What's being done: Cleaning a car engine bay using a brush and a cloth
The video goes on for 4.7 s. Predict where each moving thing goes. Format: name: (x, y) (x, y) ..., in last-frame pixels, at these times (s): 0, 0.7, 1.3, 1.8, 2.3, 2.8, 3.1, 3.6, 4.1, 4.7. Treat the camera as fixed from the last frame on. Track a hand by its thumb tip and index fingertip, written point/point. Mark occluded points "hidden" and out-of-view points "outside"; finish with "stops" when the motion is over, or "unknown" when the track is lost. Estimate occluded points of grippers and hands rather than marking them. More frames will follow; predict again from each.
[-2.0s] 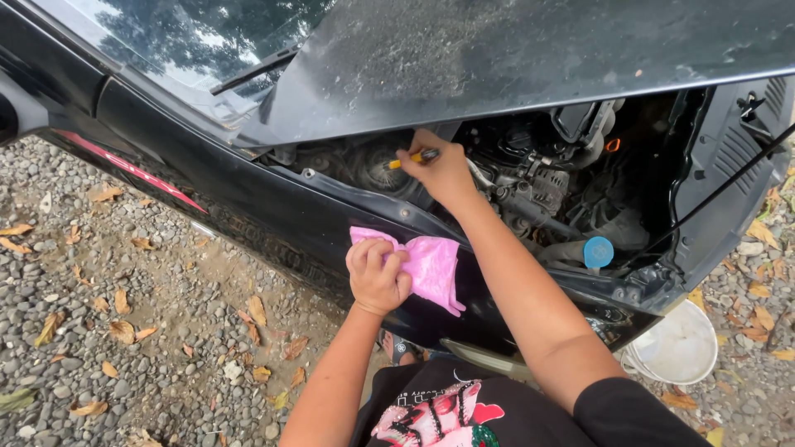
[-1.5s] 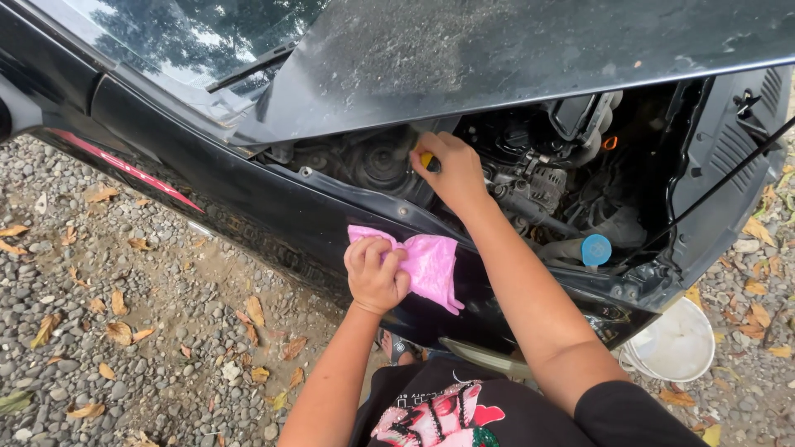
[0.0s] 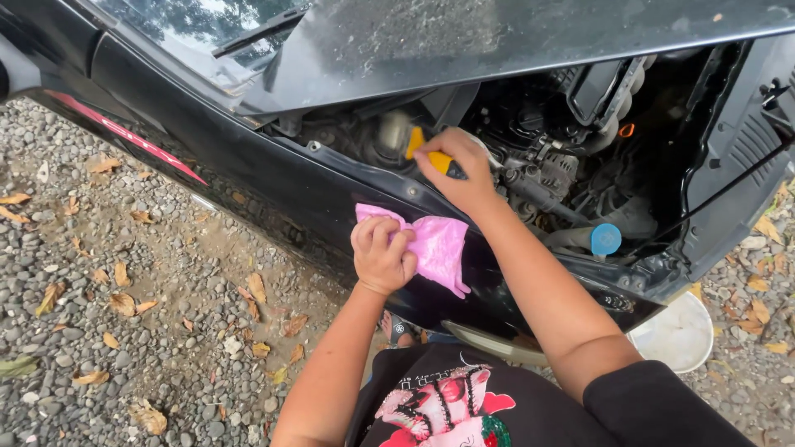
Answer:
yellow-handled paintbrush: (422, 149) (445, 127) (457, 131) (461, 153) (505, 173) (534, 221) (542, 226) (548, 225) (528, 202) (483, 204)
pink cloth: (420, 246) (420, 246) (419, 246) (419, 248) (418, 245) (417, 243) (402, 215) (347, 206) (348, 215) (357, 217)
left hand: (405, 246)/(408, 236) (404, 246)/(408, 237) (404, 247)/(408, 238) (403, 246)/(408, 237) (402, 246)/(408, 237) (400, 243)/(409, 233) (384, 233)/(382, 212) (356, 170)/(294, 194) (336, 189)/(295, 196) (345, 189)/(303, 200)
right hand: (416, 155)/(421, 153) (438, 136)/(439, 131) (451, 131)/(458, 139) (464, 147)/(462, 145) (511, 165)/(505, 162) (541, 221)/(536, 213) (544, 231)/(540, 222) (551, 231)/(547, 223) (526, 206)/(519, 204) (485, 220)/(472, 211)

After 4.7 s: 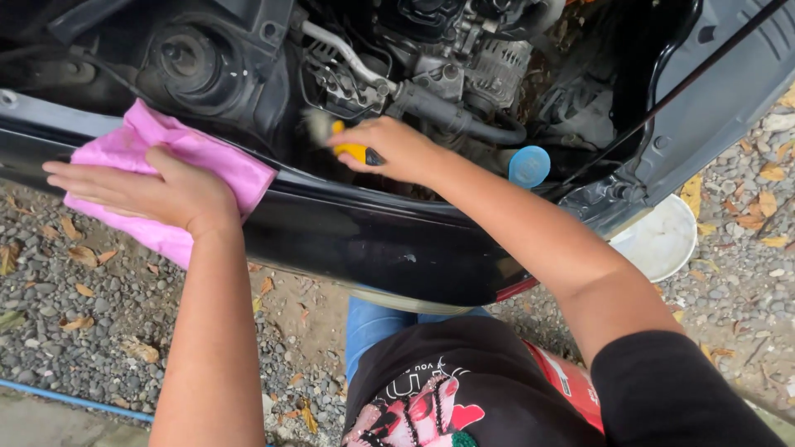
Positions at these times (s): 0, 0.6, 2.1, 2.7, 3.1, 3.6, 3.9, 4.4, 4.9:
yellow-handled paintbrush: (343, 140) (387, 146) (361, 139) (386, 144) (442, 141) (413, 150) (400, 154) (370, 144) (354, 165)
pink cloth: (168, 179) (167, 186) (165, 182) (166, 181) (161, 180) (163, 184) (159, 174) (167, 161) (176, 168)
left hand: (133, 143)/(51, 174) (130, 144)/(52, 176) (129, 143)/(53, 175) (129, 140)/(53, 172) (130, 143)/(50, 172) (140, 155)/(52, 176) (199, 160)/(127, 101) (199, 154)/(185, 118) (198, 159)/(188, 123)
right hand: (346, 162)/(330, 151) (376, 146)/(389, 152) (370, 165)/(352, 145) (394, 160)/(373, 150) (428, 149)/(435, 140) (394, 159)/(398, 164) (395, 161)/(384, 157) (364, 150)/(348, 150) (372, 177)/(349, 165)

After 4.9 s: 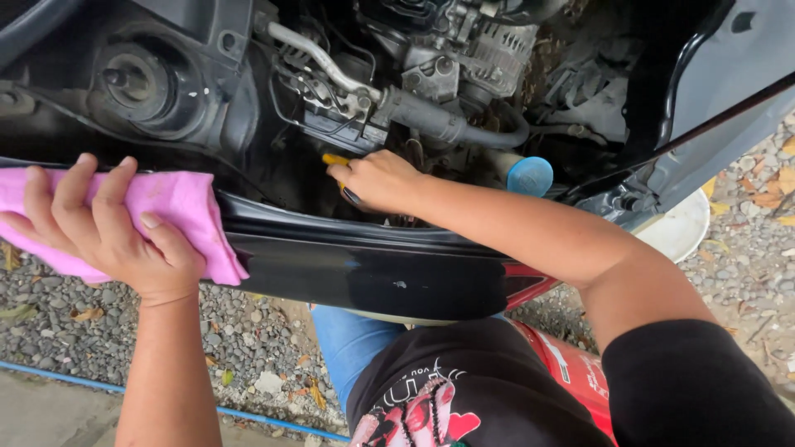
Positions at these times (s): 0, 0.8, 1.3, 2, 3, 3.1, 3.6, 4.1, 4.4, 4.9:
yellow-handled paintbrush: (338, 171) (342, 176) (359, 177) (342, 185) (402, 165) (403, 170) (444, 196) (425, 184) (321, 174) (318, 181)
pink cloth: (122, 223) (117, 228) (117, 227) (124, 220) (125, 233) (128, 228) (121, 232) (169, 225) (167, 224) (162, 223)
left hand: (144, 215)/(134, 165) (141, 216)/(133, 169) (141, 216)/(133, 170) (139, 209)/(129, 164) (132, 221)/(102, 177) (133, 220)/(108, 182) (126, 219)/(123, 220) (220, 222)/(206, 217) (207, 228)/(200, 222) (184, 226)/(169, 222)
right hand: (358, 184)/(332, 171) (328, 181)/(362, 187) (352, 182)/(350, 179) (336, 182)/(335, 182) (400, 167)/(393, 156) (413, 172)/(404, 172) (447, 192)/(443, 196) (425, 189)/(420, 193) (337, 188)/(313, 173) (338, 194)/(325, 189)

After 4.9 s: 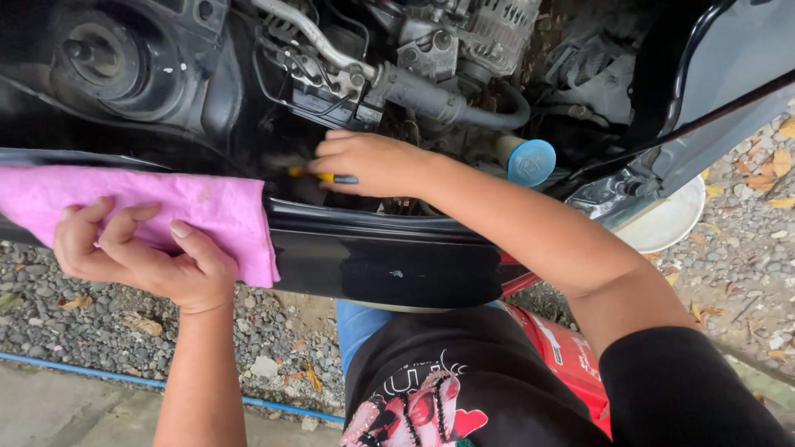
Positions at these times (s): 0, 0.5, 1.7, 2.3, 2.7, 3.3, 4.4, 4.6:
yellow-handled paintbrush: (311, 173) (400, 171) (409, 148) (379, 8) outside (380, 135) (401, 141) (417, 155)
pink cloth: (143, 223) (142, 227) (141, 244) (144, 253) (147, 250) (142, 251) (143, 255) (145, 248)
left hand: (167, 228)/(151, 222) (163, 231)/(147, 222) (157, 236)/(147, 223) stops
right hand: (332, 186)/(318, 181) (384, 159)/(390, 170) (409, 148)/(405, 144) outside outside (396, 156)/(393, 145) (410, 152)/(410, 141) (421, 146)/(422, 148)

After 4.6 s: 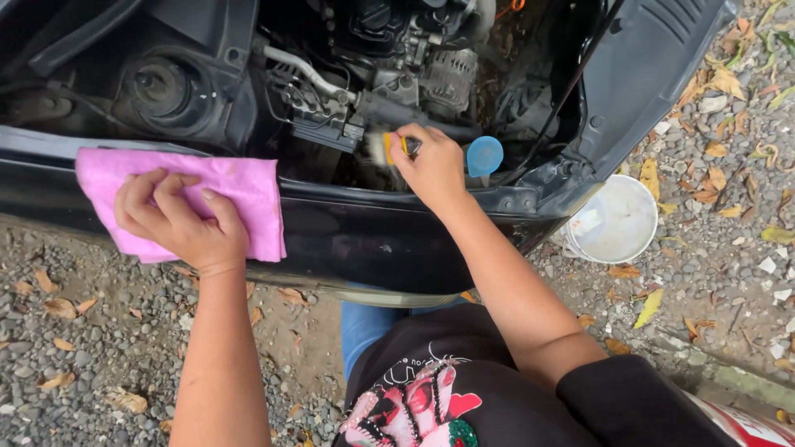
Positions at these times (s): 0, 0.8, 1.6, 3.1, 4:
yellow-handled paintbrush: (393, 148) (357, 60) (320, 81) (335, 35) (390, 19)
left hand: (196, 196)/(187, 188) (190, 211)/(188, 189) stops
right hand: (394, 139)/(396, 142) (376, 47)/(370, 48) (331, 66)/(328, 73) (348, 26)/(344, 32) (370, 17)/(365, 9)

